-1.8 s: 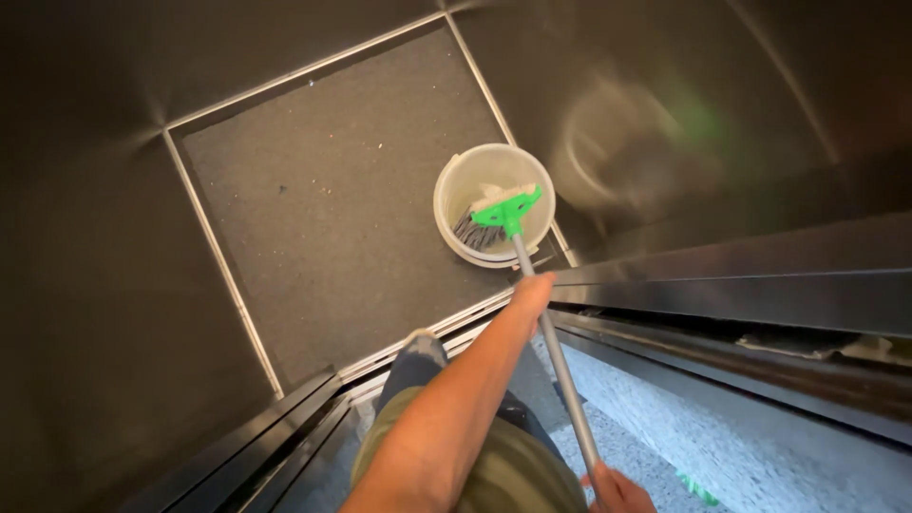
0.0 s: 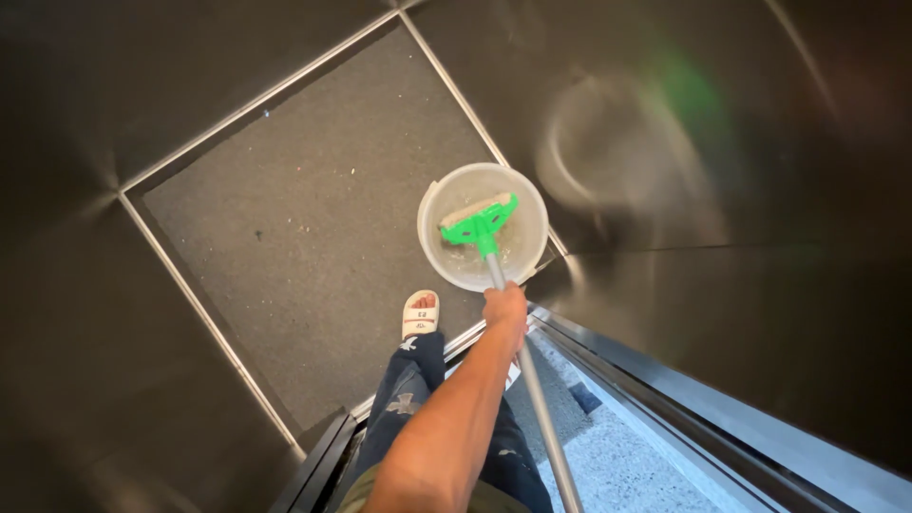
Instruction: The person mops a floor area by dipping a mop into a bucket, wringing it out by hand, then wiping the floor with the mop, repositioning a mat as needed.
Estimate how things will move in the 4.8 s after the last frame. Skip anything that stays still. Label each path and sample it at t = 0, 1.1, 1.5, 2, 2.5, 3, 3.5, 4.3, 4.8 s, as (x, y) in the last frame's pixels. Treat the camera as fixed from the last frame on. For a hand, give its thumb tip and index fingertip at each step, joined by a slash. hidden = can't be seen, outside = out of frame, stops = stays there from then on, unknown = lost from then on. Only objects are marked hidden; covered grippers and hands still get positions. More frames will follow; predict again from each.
string mop with green clamp and metal handle: (484, 232) (491, 225) (491, 203) (497, 210) (488, 196) (468, 240) (470, 238) (481, 245) (507, 263)
left hand: (510, 280)/(510, 294) (510, 251)/(511, 275) (512, 243)/(513, 251) (535, 278)/(527, 276) (524, 264)/(519, 264) (508, 295)/(509, 309) (478, 322)/(484, 317) (509, 290)/(508, 303) (543, 337)/(537, 341)

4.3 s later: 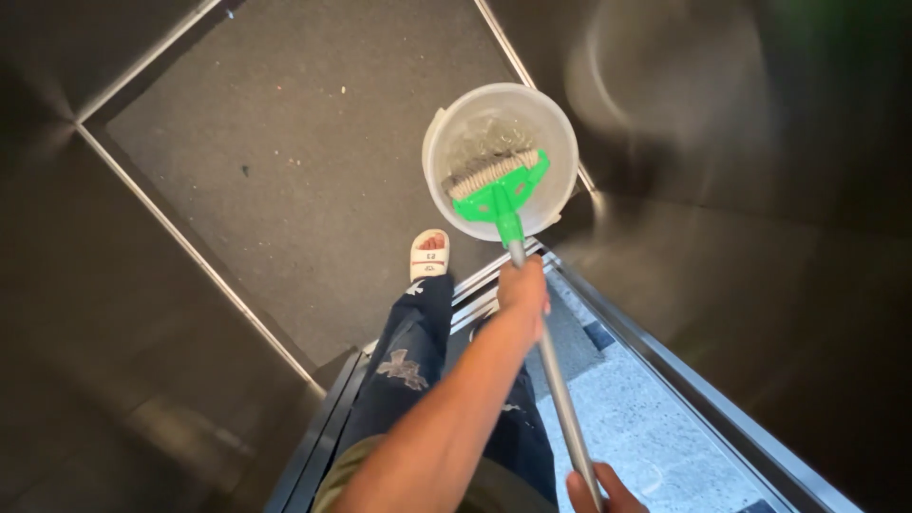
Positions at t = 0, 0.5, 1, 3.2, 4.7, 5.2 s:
string mop with green clamp and metal handle: (503, 202) (539, 240) (530, 209) (546, 211) (553, 285) (550, 304)
left hand: (536, 258)/(533, 271) (582, 336)/(573, 335) (559, 280)/(543, 278) (575, 256)/(564, 262) (439, 288)/(462, 289) (471, 190)/(515, 204)

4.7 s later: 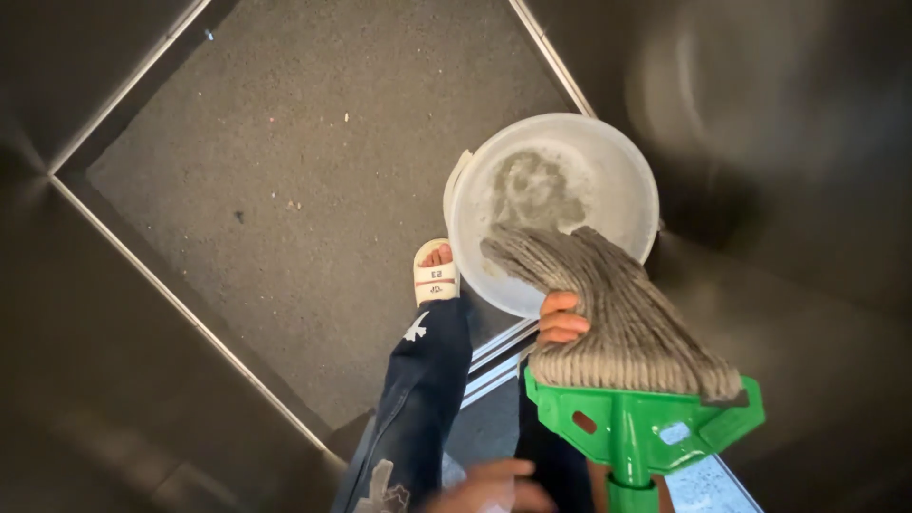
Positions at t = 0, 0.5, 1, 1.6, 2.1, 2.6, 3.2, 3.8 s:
string mop with green clamp and metal handle: (634, 420) (634, 456) (591, 394) (592, 470) (543, 461) (524, 435) (573, 435) (587, 424)
left hand: (472, 466)/(505, 448) (510, 278)/(571, 289) (473, 204)/(560, 192) (482, 181)/(520, 187) (570, 214)/(561, 208) (577, 217)/(562, 204) (494, 192)/(551, 201) (488, 170)/(556, 163)

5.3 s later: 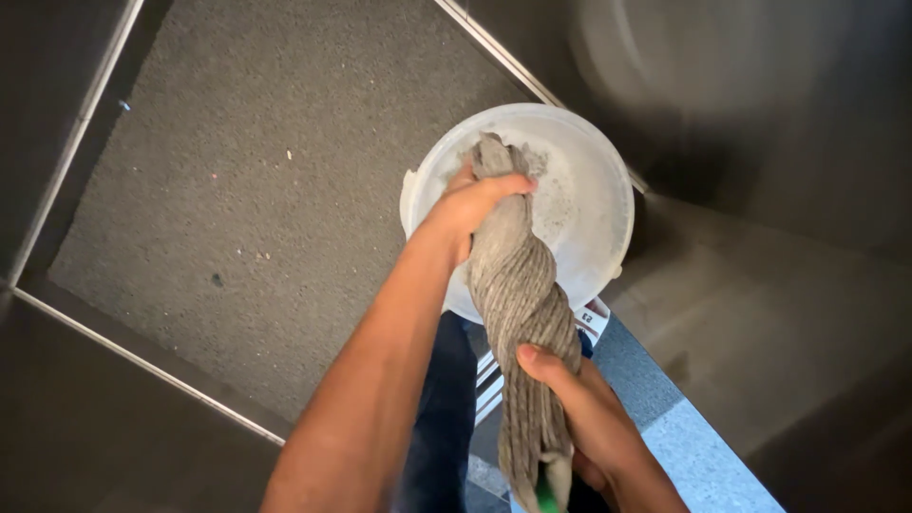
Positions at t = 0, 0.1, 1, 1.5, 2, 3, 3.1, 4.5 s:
string mop with green clamp and metal handle: (539, 456) (534, 450) (517, 456) (518, 457) (549, 467) (530, 479) (536, 482) (571, 456)
left hand: (529, 185)/(503, 158) (519, 164)/(490, 133) (534, 169)/(524, 182) (522, 167)/(521, 191) (427, 213)/(485, 196) (546, 208)/(528, 191) (544, 202)/(531, 180) (453, 232)/(489, 225)
right hand: (527, 350)/(514, 361) (527, 350)/(512, 364) (500, 388)/(494, 375) (499, 384)/(506, 360) (559, 388)/(507, 398) (514, 376)/(514, 392) (522, 383)/(514, 387) (616, 496)/(553, 445)

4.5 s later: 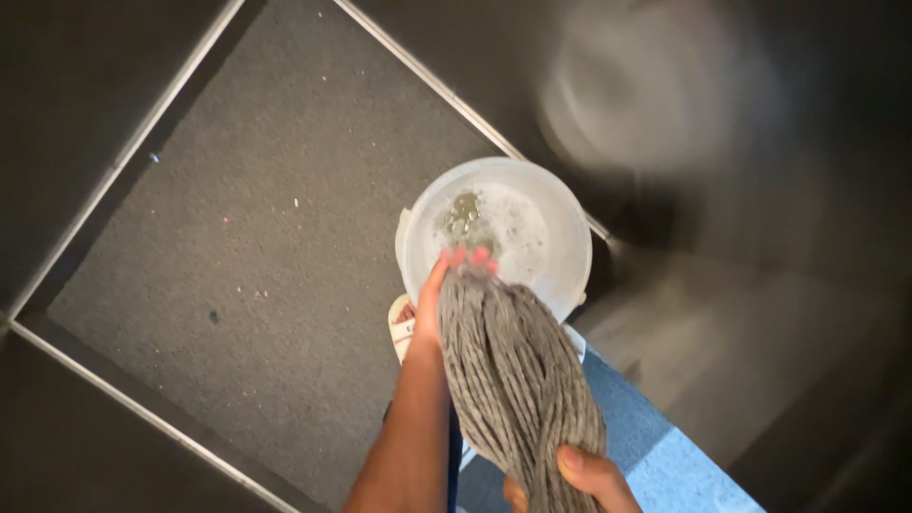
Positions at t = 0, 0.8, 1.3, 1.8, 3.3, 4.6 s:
string mop with green clamp and metal handle: (539, 435) (573, 491) (566, 492) (587, 483) outside outside
left hand: (441, 257)/(471, 253) (457, 289)/(519, 296) (480, 319)/(515, 305) (432, 367)/(454, 355) unknown
right hand: (568, 443)/(522, 419) (618, 420)/(531, 415) unknown

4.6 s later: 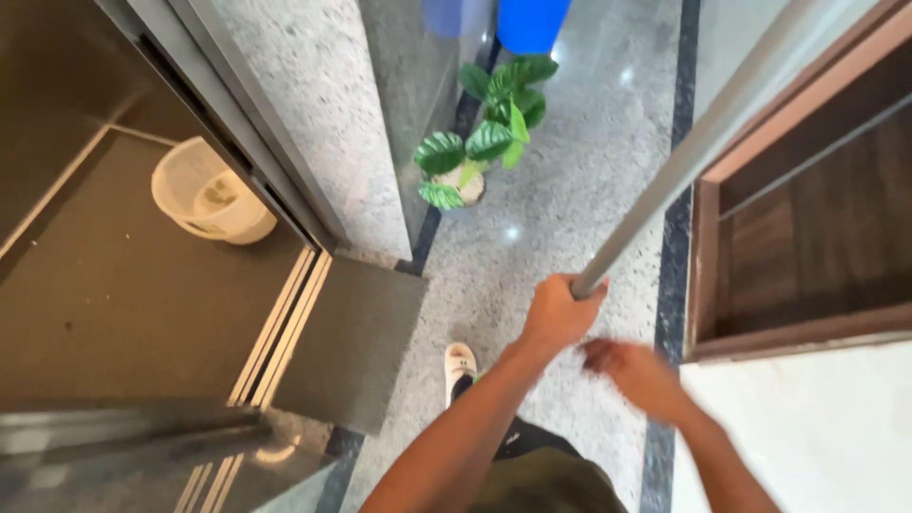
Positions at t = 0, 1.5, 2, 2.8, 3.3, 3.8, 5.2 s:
string mop with green clamp and metal handle: (613, 249) (471, 329) (446, 322) (421, 315) (428, 311) (466, 329) (466, 329)
gray rectangular doormat: (349, 342) (349, 342) (349, 342) (349, 342) (349, 342) (349, 342) (406, 432)
left hand: (607, 284)/(593, 299) (442, 324)/(436, 326) (393, 360)/(384, 368) (410, 370)/(410, 373) (399, 370)/(402, 374) (397, 398)/(394, 405) outside
right hand: (594, 354)/(584, 349) (513, 156)/(524, 182) unknown

